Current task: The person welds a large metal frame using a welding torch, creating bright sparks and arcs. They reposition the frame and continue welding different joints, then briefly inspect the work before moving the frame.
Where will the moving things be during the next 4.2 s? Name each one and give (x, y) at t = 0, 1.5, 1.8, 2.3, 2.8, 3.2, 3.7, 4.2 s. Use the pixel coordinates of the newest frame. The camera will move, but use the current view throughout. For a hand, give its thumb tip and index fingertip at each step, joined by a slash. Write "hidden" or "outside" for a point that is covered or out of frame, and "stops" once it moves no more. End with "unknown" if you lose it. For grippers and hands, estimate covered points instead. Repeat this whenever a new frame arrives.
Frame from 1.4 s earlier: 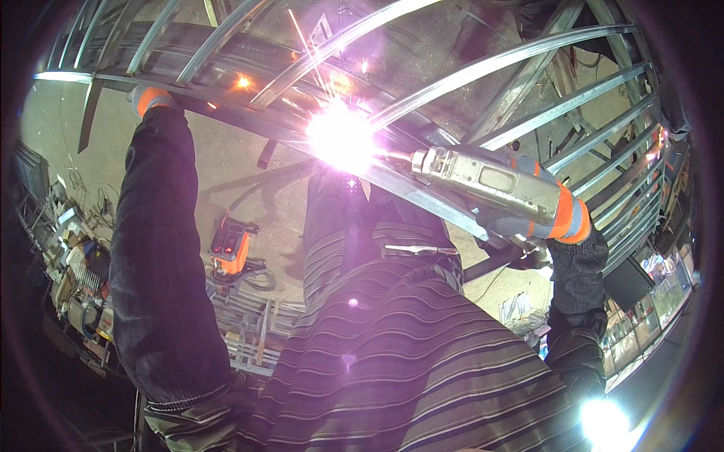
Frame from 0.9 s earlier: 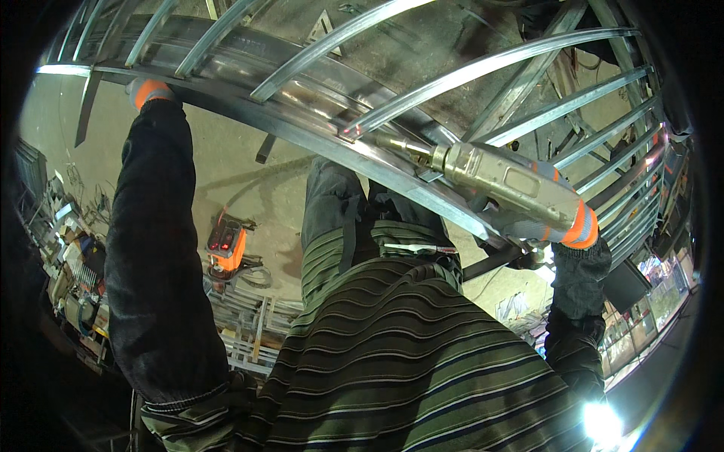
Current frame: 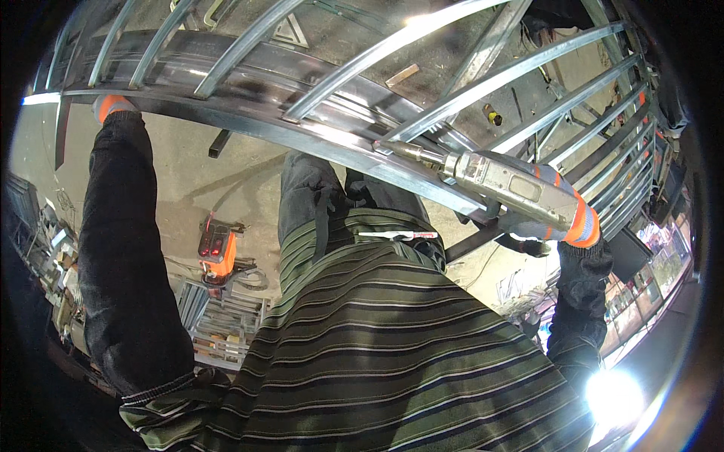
silver handheld welding torch: (503, 185) (504, 182) (504, 184) (500, 185) (501, 188) (536, 233) (560, 217) (529, 194)
left hand: (124, 95)/(119, 97) (123, 93)/(118, 95) (123, 97)/(115, 97) (122, 100)/(114, 98) (119, 98)/(113, 97) (128, 91)/(116, 90) (227, 131)/(250, 111) (232, 118)/(243, 99)
right hand: (507, 230)/(486, 171) (495, 221)/(469, 178) (509, 227)/(479, 182) (507, 232)/(485, 168) (507, 230)/(490, 179) (528, 265)/(529, 222) (551, 258)/(552, 218) (537, 238)/(518, 186)

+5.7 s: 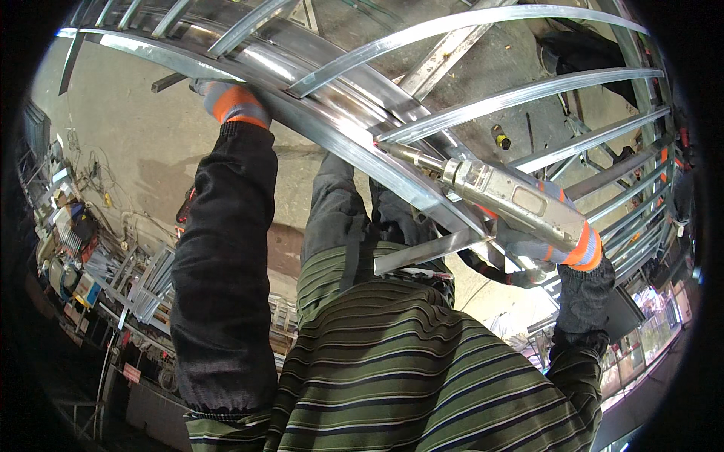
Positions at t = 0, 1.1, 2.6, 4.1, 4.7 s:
silver handheld welding torch: (507, 197) (506, 200) (536, 246) (529, 248) (531, 251)
left hand: (211, 73)/(228, 62) (236, 67)/(231, 64) (228, 82)/(213, 87) (220, 85)/(206, 77) (213, 83)/(203, 77)
right hand: (509, 249)/(487, 195) (508, 253)/(488, 210) (552, 304)/(526, 238) (528, 291)/(515, 235) (531, 285)/(516, 248)

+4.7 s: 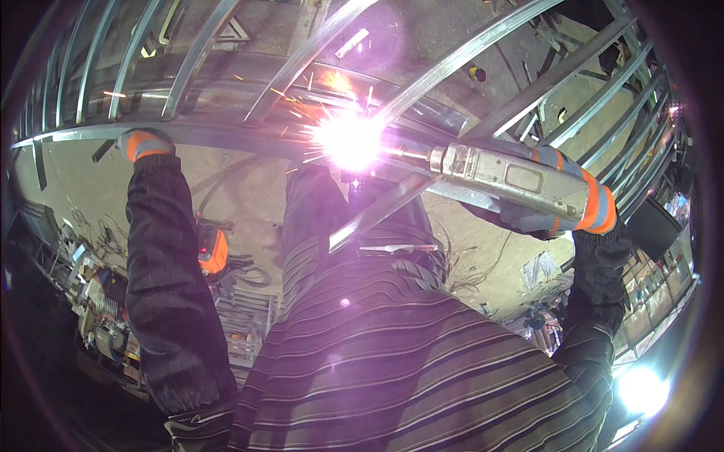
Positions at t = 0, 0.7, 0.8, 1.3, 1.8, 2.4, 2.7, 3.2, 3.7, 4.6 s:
silver handheld welding torch: (505, 177) (507, 187) (518, 204) (396, 275) (115, 255) hidden (684, 137) (440, 117) (444, 117) (450, 117)
left hand: (153, 128)/(144, 127) (164, 118)/(151, 111) (133, 136)/(142, 123) (319, 307)/(341, 282) (228, 286)/(211, 261) unknown
right hand: (517, 223)/(485, 179) (515, 234)/(497, 178) (515, 241)/(504, 179) (352, 314)/(400, 267) (253, 342)/(256, 333) (479, 283)/(511, 268) (479, 274)/(505, 261) (443, 277)/(465, 256) (433, 273)/(451, 256) (410, 273)/(422, 261)

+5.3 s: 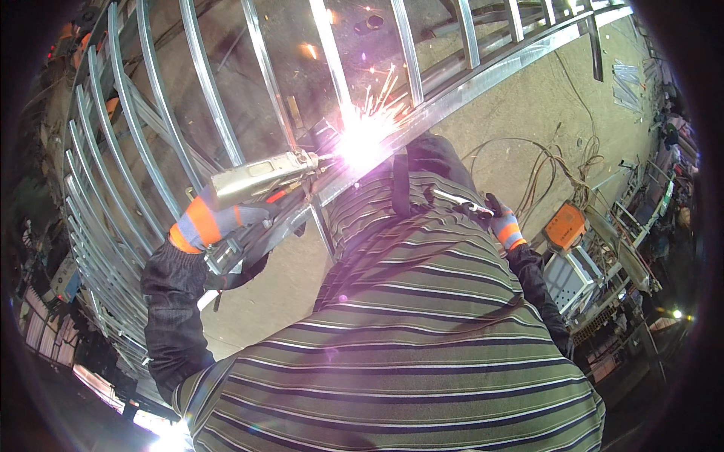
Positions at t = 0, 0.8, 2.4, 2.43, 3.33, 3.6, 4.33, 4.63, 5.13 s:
silver handheld welding torch: (264, 176) (252, 190) (312, 125) (313, 125) (309, 127) (308, 128) (295, 248) (361, 249) (371, 86)
left hand: (264, 217)/(274, 172) (256, 231)/(260, 185) (322, 169)/(322, 127) (323, 169)/(322, 127) (315, 168)/(316, 126) (317, 170)/(318, 129) (322, 274)/(304, 236) (392, 278)/(374, 242) (390, 137)/(375, 89)
right hand: (484, 213)/(485, 193) (485, 210)/(487, 188) (491, 193)/(483, 180) (490, 193)/(483, 180) (489, 198)/(484, 181) (489, 197)/(484, 179) (497, 174)/(490, 155) (505, 152)/(496, 131) (509, 160)/(507, 141)

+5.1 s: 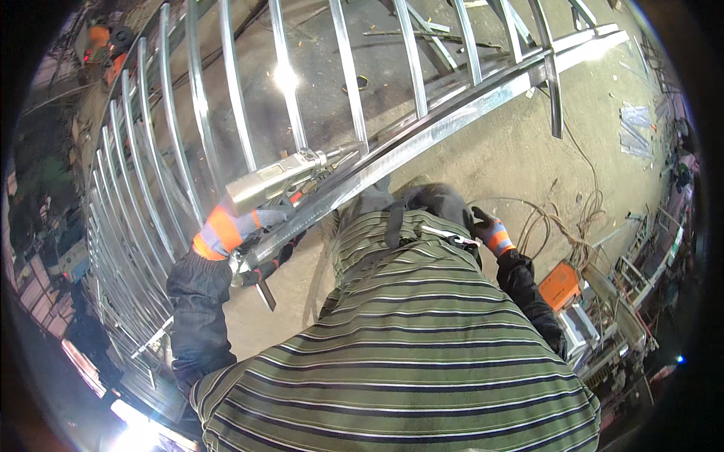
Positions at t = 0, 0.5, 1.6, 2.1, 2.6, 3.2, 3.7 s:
silver handheld welding torch: (276, 179) (278, 181) (279, 179) (277, 180) (270, 183) (319, 141) (320, 142)
left hand: (285, 220)/(283, 179) (275, 218)/(283, 182) (273, 218)/(291, 176) (271, 219)/(289, 179) (266, 223)/(280, 182) (322, 185)/(329, 144) (317, 183)/(327, 144)

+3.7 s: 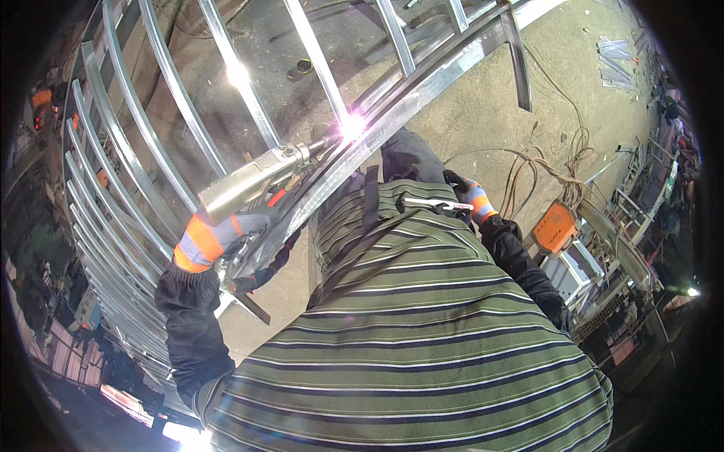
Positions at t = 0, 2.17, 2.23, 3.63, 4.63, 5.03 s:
silver handheld welding torch: (256, 179) (263, 166) (269, 159) (300, 123) (306, 121) (319, 116)
left hand: (264, 221)/(263, 177) (276, 218)/(277, 175) (288, 204)/(286, 159) (311, 167)/(316, 117) (313, 171)/(313, 123) (326, 167)/(335, 114)
right hand: (447, 190)/(443, 176) (449, 179)/(445, 162) (449, 178)/(445, 162) (457, 180)/(451, 160) (461, 180)/(455, 160) (476, 166)/(468, 150)

